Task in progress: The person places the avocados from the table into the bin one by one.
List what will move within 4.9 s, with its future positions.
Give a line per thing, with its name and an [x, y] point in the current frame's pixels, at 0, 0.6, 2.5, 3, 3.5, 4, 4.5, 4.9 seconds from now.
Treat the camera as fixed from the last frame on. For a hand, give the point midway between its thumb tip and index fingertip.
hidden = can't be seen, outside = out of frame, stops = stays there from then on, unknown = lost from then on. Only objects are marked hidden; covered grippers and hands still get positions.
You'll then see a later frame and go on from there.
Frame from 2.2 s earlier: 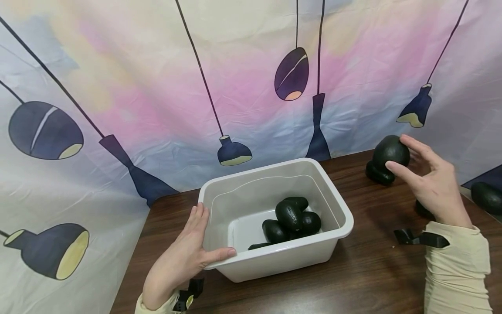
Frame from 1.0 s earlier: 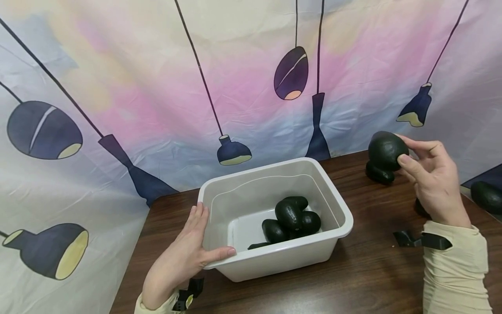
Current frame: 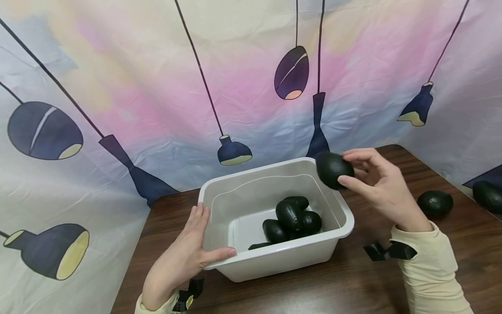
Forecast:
dark green avocado: [335, 170] [322, 226] stops
dark green avocado: [435, 204] hidden [425, 206] [425, 205] [424, 190] [413, 171] [409, 158] [404, 153]
right hand: [339, 170] [385, 152] [419, 202] [421, 198] [421, 180] [412, 162] [412, 151] [406, 148]

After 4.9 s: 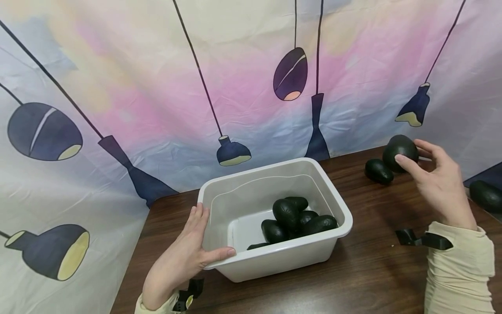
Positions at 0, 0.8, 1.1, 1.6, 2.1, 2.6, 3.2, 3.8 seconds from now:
dark green avocado: [401, 154] [393, 150] [391, 149] [381, 147] [379, 146] [374, 147] [339, 160] [301, 211]
right hand: [404, 148] [395, 147] [393, 146] [384, 146] [383, 144] [377, 146] [340, 162] [322, 170]

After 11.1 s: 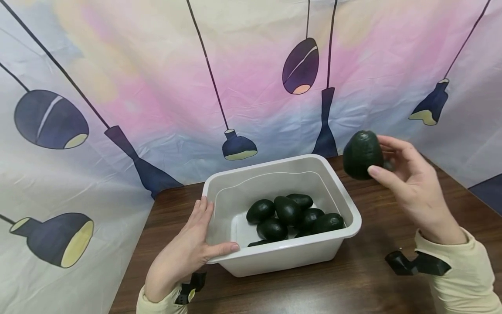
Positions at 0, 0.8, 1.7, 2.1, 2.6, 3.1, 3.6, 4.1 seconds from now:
dark green avocado: [363, 155] [310, 191] stops
dark green avocado: [388, 170] [388, 170] [388, 170] [388, 170] [388, 170] [386, 170] [385, 169] [395, 149]
right hand: [369, 154] [368, 152] [388, 174] [390, 175] [377, 181] unknown

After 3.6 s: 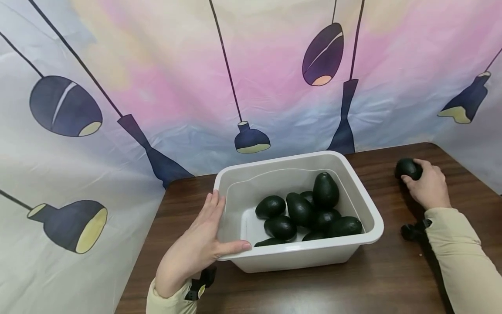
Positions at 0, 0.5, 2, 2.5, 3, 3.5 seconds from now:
dark green avocado: [409, 170] [425, 149] [442, 143] [433, 147] [418, 152] [398, 153]
right hand: [408, 166] [430, 142] [447, 128] [435, 130] [419, 138] [411, 142]

